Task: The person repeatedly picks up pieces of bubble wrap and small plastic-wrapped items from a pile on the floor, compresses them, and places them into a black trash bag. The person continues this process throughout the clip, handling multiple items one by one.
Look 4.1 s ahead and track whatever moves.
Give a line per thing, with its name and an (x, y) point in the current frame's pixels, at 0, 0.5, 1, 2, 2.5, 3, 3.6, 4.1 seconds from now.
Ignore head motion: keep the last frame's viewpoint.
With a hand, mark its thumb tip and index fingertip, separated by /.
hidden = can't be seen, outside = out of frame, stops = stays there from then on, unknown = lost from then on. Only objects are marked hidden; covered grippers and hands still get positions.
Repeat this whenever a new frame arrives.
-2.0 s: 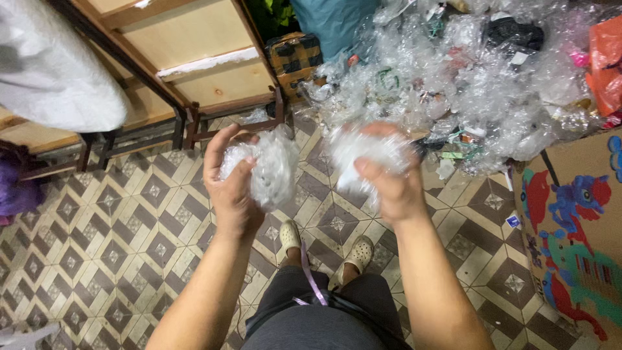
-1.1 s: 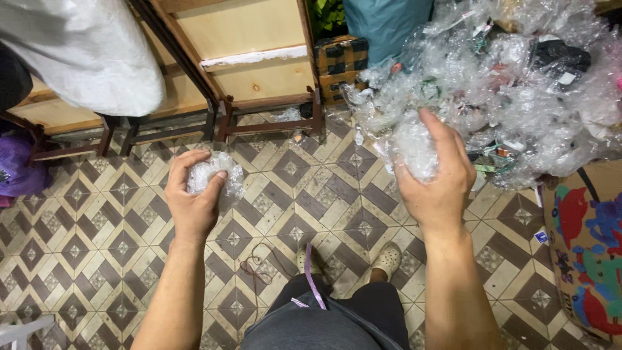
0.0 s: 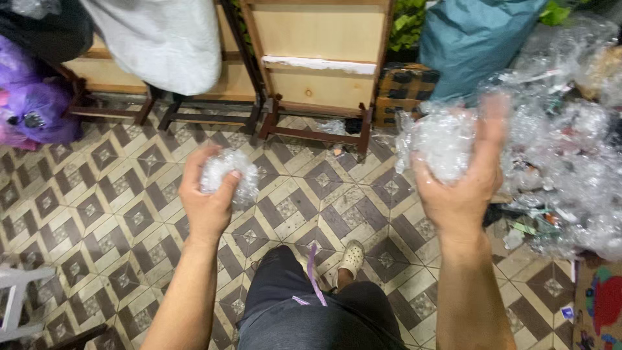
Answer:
small clear plastic wad: (229, 175) (116, 154) (23, 120) (4, 42) outside outside outside (5, 12)
large clear plastic wad: (440, 142) (312, 117) (193, 91) outside outside outside outside outside
left hand: (234, 175)/(192, 138) (144, 157)/(102, 125) (59, 130)/outside (38, 59)/(3, 30) outside outside outside (32, 15)/(40, 4)
right hand: (413, 154)/(506, 118) (306, 130)/(326, 75) (195, 101)/(208, 66) (161, 5)/outside (77, 9)/outside outside outside (11, 2)/outside

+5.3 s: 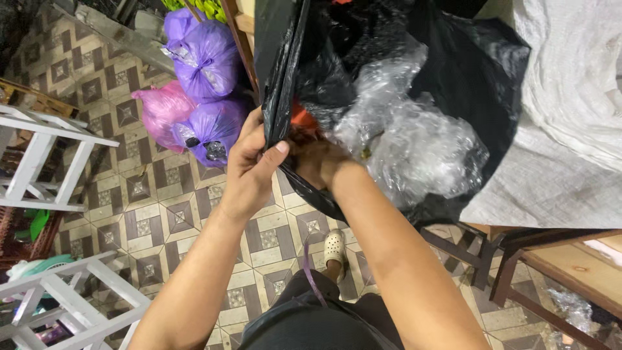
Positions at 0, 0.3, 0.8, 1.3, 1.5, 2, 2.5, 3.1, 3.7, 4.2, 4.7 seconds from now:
black trash bag: (389, 107) (397, 111) (364, 95) (309, 72) stops
left hand: (287, 148)/(293, 133) (301, 149)/(305, 135) (338, 169)/(321, 146) (482, 244)/(492, 244) (532, 270)/(539, 270) (572, 314)/(583, 314) outside outside outside outside outside
right hand: (289, 163)/(275, 128) (320, 161)/(322, 158) (470, 218)/(468, 198) outside outside outside outside outside outside outside outside

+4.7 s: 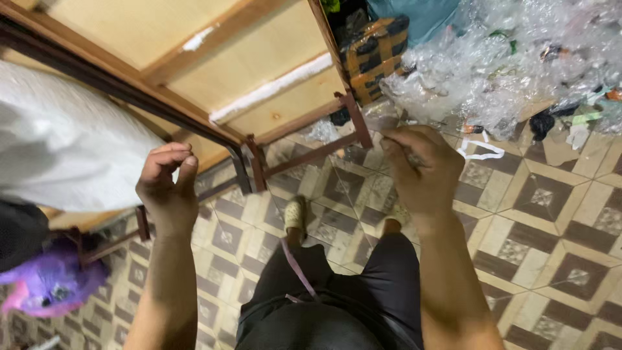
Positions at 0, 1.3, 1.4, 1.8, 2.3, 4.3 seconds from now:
clear plastic scrap with orange tag: (340, 154) (340, 154) (386, 117) (391, 120) (436, 104) (319, 108)
bubble wrap and black plastic bunch: (328, 126) (328, 126) (328, 126) (328, 126) (328, 126) (314, 105)
left hand: (193, 155)/(181, 148) (341, 59)/(340, 57) (341, 57)/(341, 56) (349, 57)/(348, 55) (366, 56)/(364, 53) (352, 80)/(343, 63)
right hand: (387, 140)/(389, 129) (390, 102)/(390, 80) (393, 108)/(381, 93) (404, 109)/(390, 104) (439, 88)/(442, 89) (359, 59)/(350, 62)

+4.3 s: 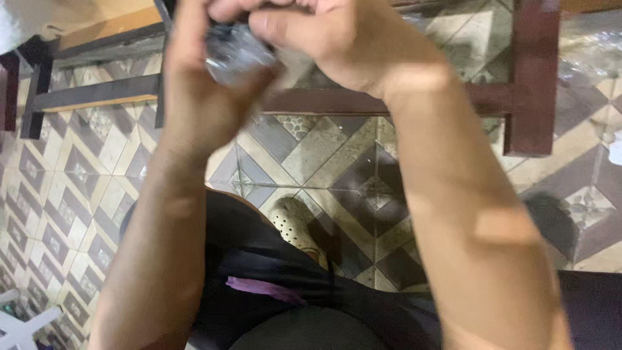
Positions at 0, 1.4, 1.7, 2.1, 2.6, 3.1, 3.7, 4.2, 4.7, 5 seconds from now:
clear plastic scrap with orange tag: (238, 63) (178, 253) hidden hidden hidden outside outside outside outside outside
right hand: outside (345, 77)/outside unknown

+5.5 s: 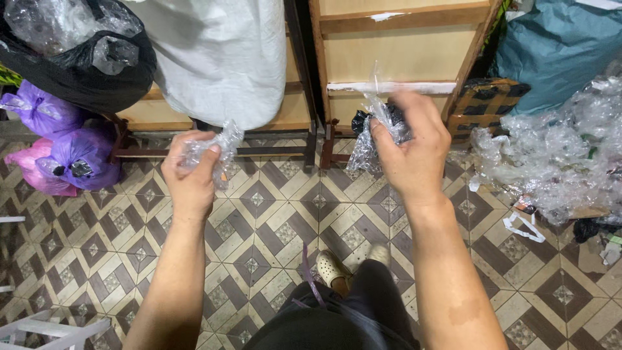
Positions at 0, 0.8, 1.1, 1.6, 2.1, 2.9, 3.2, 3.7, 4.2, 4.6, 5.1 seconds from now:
clear plastic scrap with orange tag: (214, 151) (197, 126) (174, 107) (90, 96) (55, 74) outside outside outside outside outside hidden
bubble wrap and black plastic bunch: (377, 131) (349, 49) (299, 34) (212, 42) (162, 8) (67, 17) (51, 27) (33, 16) (15, 16) outside outside
black trash bag: (76, 53) (76, 53) (76, 53) (76, 53) (76, 53) (76, 53) (76, 53) (76, 53) (76, 53) (76, 53) (115, 56)
left hand: (219, 147)/(208, 129) (203, 126)/(176, 104) (177, 108)/(166, 96) (102, 100)/(76, 77) (70, 80)/(20, 51) outside outside outside (9, 39)/(20, 25) outside outside
right hand: (375, 122)/(405, 76) (347, 46)/outside (302, 34)/outside (216, 46)/outside (171, 8)/outside (79, 22)/outside (56, 30)/outside (38, 18)/outside (18, 18)/outside outside outside

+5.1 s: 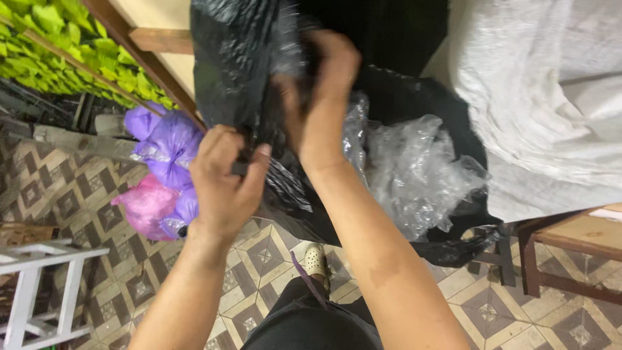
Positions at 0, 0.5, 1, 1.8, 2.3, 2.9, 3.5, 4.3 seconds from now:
black trash bag: (335, 131) (381, 137) (328, 127) stops
left hand: (263, 146)/(244, 150) (295, 159)/(269, 163) (310, 165)/(289, 144) (336, 229)/(343, 222) (304, 264)/(306, 251) (343, 289)/(346, 288) outside outside
right hand: (288, 88)/(308, 47) (305, 144)/(299, 132) (332, 141)/(338, 105) (408, 225)/(410, 201) (415, 299)/(432, 272) outside outside outside

